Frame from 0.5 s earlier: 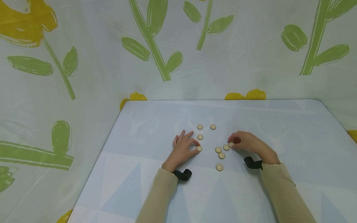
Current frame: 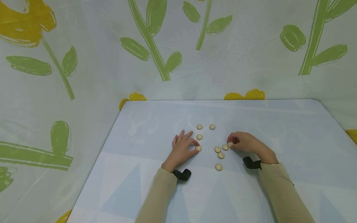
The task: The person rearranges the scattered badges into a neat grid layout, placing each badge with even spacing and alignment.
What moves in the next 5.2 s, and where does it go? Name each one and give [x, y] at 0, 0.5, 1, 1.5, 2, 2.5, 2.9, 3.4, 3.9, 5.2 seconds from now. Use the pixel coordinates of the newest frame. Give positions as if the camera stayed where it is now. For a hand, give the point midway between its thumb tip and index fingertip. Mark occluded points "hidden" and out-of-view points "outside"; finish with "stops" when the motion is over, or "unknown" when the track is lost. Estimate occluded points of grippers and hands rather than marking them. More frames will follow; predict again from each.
round cream badge: [230, 144] [230, 144] [230, 143] [230, 142] [225, 141] [221, 139] [220, 138] [217, 138] [214, 138] [214, 138]
right hand: [229, 146] [229, 146] [228, 145] [228, 143] [223, 141] [219, 141] [219, 139] [216, 139] stops

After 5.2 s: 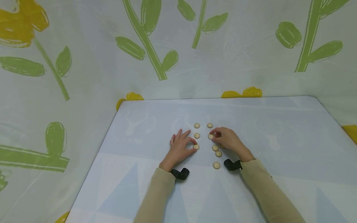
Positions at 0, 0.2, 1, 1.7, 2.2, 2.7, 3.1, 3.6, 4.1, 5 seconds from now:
right hand: [210, 138] [211, 138] [211, 138] [213, 136] [217, 137] [215, 143] [213, 148] [216, 151] [219, 149] [212, 147]

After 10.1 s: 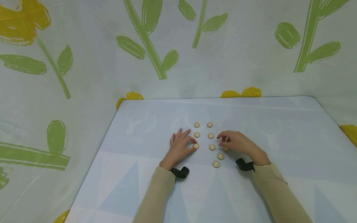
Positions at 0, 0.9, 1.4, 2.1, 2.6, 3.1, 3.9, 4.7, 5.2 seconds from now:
round cream badge: [225, 149] [225, 149] [226, 149] [226, 148] [224, 147] [224, 142] [223, 135] [221, 127] [222, 123]
right hand: [218, 144] [224, 147] [225, 150] [225, 150] [222, 148] [223, 143] [222, 136] [219, 127] [222, 124]

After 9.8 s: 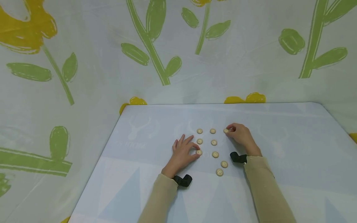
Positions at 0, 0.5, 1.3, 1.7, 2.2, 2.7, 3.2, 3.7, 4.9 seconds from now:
round cream badge: [224, 164] [224, 164] [224, 164] [224, 164] [224, 164] [224, 164] [224, 164] [225, 164] [227, 155]
right hand: [226, 132] [229, 128] [228, 129] [228, 137] [226, 149] [224, 162] [224, 165] [224, 165] [224, 157]

